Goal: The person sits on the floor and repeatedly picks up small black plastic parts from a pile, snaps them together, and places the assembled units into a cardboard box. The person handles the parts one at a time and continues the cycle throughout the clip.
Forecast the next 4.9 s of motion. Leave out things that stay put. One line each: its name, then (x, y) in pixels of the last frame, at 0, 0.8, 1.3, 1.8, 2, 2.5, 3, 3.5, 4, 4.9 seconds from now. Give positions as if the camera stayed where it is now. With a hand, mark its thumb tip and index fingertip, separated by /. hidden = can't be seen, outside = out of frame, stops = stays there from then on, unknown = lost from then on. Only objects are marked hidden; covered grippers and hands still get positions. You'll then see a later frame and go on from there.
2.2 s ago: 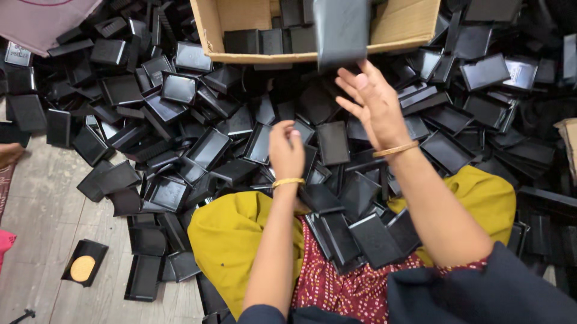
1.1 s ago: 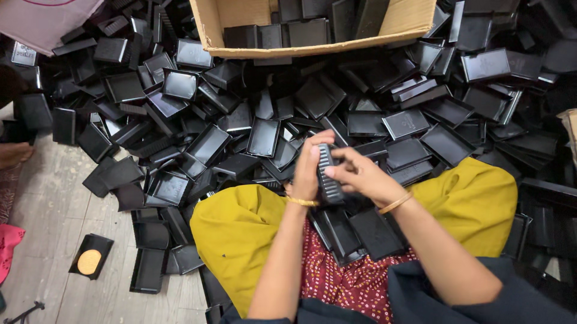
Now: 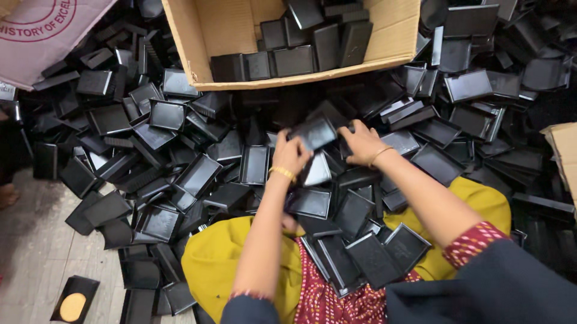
black plastic case: (314, 135) (312, 190) (309, 189) (299, 190) (324, 54) hidden hidden hidden hidden hidden
black plastic case: hidden hidden hidden hidden hidden (312, 141) (311, 187) (311, 190) (302, 199) hidden
left hand: (314, 151)/(304, 148) (267, 173)/(292, 163) (274, 173)/(298, 163) (260, 171)/(280, 176) (287, 135)/(284, 134) (317, 151)/(303, 130) (292, 173)/(302, 158) (289, 181)/(298, 159) (264, 175)/(281, 183) (289, 174)/(270, 145)
right hand: (347, 162)/(336, 128) (317, 207)/(325, 176) (316, 213)/(318, 182) (312, 207)/(317, 191) (366, 84)/(351, 73) (365, 131)/(375, 118) (326, 209)/(333, 189) (316, 208)/(323, 174) (307, 221)/(309, 197) (334, 182)/(342, 164)

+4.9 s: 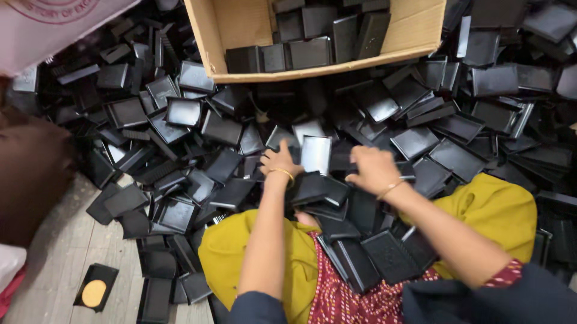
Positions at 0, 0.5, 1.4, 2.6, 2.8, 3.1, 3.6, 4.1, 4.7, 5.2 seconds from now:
black plastic case: hidden (341, 168) (330, 199) hidden hidden hidden hidden hidden hidden hidden
black plastic case: hidden hidden hidden (290, 160) (321, 156) (313, 188) (287, 188) (325, 195) (321, 193) (330, 191)
black plastic case half: hidden hidden hidden hidden hidden (367, 128) (356, 127) (340, 185) hidden hidden
left hand: (303, 170)/(284, 140) (320, 175)/(309, 148) (304, 171)/(324, 168) (282, 158)/(269, 152) (319, 157)/(300, 159) (303, 178)/(292, 164) (251, 176)/(276, 160) (291, 176)/(318, 167) (288, 177)/(310, 163) (294, 168)/(318, 152)
right hand: (350, 179)/(358, 161) (366, 162)/(367, 147) (340, 202)/(332, 190) (356, 141)/(361, 128) (353, 157)/(354, 143) (340, 196)/(337, 188) (352, 142)/(374, 113) (333, 177)/(336, 149) (329, 211)/(336, 172) (339, 208)/(349, 166)

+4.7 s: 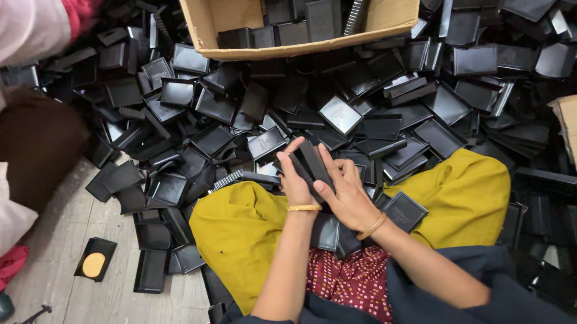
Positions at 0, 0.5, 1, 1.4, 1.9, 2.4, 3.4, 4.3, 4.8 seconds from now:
open cardboard box: (299, 26) (299, 26) (299, 26) (299, 26) (299, 26) (299, 26) (299, 26) outside outside
black plastic case: (311, 168) (319, 165) (318, 180) (307, 91) hidden hidden hidden hidden hidden
black plastic case: hidden hidden hidden (316, 227) (320, 205) (354, 193) (310, 176) hidden hidden
left hand: (279, 154)/(301, 141) (284, 144)/(308, 129) (280, 151)/(289, 160) (281, 158)/(282, 159) (301, 194)/(305, 186) (376, 228)/(371, 204) (286, 155)/(304, 145) (205, 55)/(181, 52) outside
right hand: (318, 184)/(325, 148) (326, 180)/(336, 140) (325, 203)/(327, 173) (328, 87)/(328, 85) (329, 188)/(323, 179) (369, 172)/(366, 150) (321, 195)/(317, 168) (392, 0)/outside (483, 21)/outside

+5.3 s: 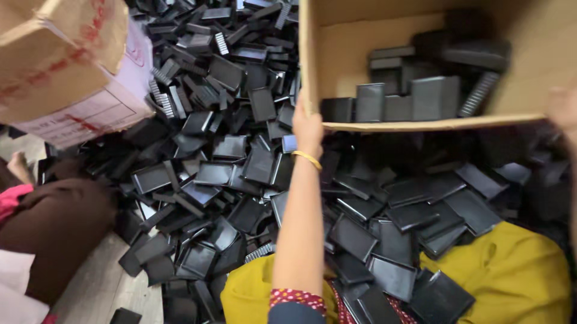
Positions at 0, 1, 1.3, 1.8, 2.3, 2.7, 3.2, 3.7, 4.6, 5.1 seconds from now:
open cardboard box: (437, 65) (403, 105) stops
black plastic case: hidden hidden (399, 213) (422, 198) (426, 211) (414, 208) (343, 241) (346, 265) hidden hidden
black plastic case: hidden hidden hidden hidden hidden hidden hidden hidden (290, 194) (326, 236)
left hand: (314, 117)/(305, 84) (265, 220)/(266, 212) (206, 203)/(181, 205) (335, 220)/(332, 209) (242, 192)/(222, 163) (301, 233)/(296, 203) (331, 244)/(320, 211) (332, 244)/(334, 232) (296, 202)/(288, 190) (305, 224)/(306, 211)
right hand: (532, 87)/outside (356, 231)/(351, 213) (419, 219)/(417, 203) (436, 206)/(436, 193) (437, 211)/(416, 203) (423, 219)/(413, 198) (350, 266)/(353, 220) (354, 277)/(341, 254) (336, 189)/(335, 173) (327, 258)/(332, 227)

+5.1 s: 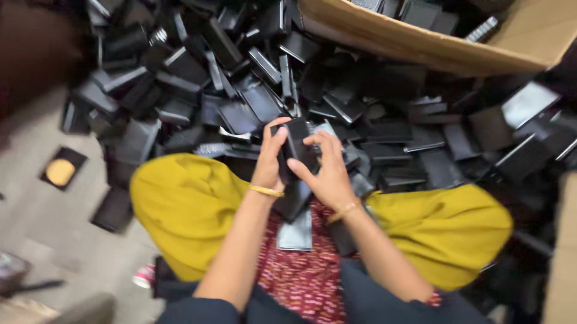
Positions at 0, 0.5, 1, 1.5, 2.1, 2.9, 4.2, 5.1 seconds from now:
black plastic case: (297, 148) (297, 166) (290, 182) (303, 139) hidden hidden hidden hidden
black plastic case: hidden hidden hidden hidden (299, 168) (309, 185) hidden hidden
black plastic case half: hidden hidden hidden hidden hidden hidden (262, 141) (292, 174)
black plastic case: hidden hidden hidden hidden hidden hidden (347, 130) (302, 178)
left hand: (281, 130)/(287, 120) (265, 144)/(286, 134) (259, 144)/(286, 153) (274, 141)/(282, 137) (286, 150)/(294, 135) (288, 140)/(298, 153) (253, 139)/(253, 130) (269, 150)/(298, 150)
right hand: (290, 168)/(306, 141) (299, 180)/(307, 150) (298, 186)/(292, 169) (320, 144)/(329, 135) (334, 155)/(333, 136) (317, 184)/(303, 175) (357, 143)/(362, 126) (302, 204)/(307, 173)

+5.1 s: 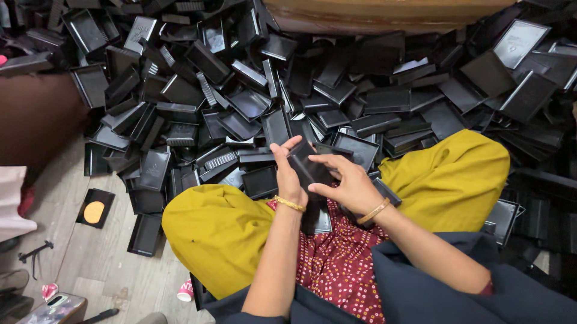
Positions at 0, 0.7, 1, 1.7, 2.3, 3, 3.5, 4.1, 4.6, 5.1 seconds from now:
black plastic case: (309, 166) (317, 40) hidden hidden hidden hidden hidden hidden hidden hidden
black plastic case: hidden (255, 158) (261, 159) (305, 162) (295, 173) hidden hidden hidden hidden hidden
black plastic case: hidden hidden hidden hidden hidden (219, 122) (300, 144) (304, 171) (304, 159) hidden
left hand: (272, 146)/(300, 140) (229, 161)/(226, 148) (232, 154)/(231, 148) (268, 147)/(289, 140) (259, 147)/(275, 157) (228, 131)/(216, 119) (270, 136)/(284, 116) (271, 135)/(294, 139) (262, 137)/(280, 144) (357, 171)/(353, 161)
right hand: (315, 189)/(312, 159) (345, 60)/(345, 48) (336, 138)/(341, 110) (306, 169)/(317, 144) (310, 183)/(303, 167) (375, 137)/(350, 118) (300, 162)/(317, 121) (312, 174)/(305, 162) (312, 172)/(310, 154) (391, 117)/(386, 103)

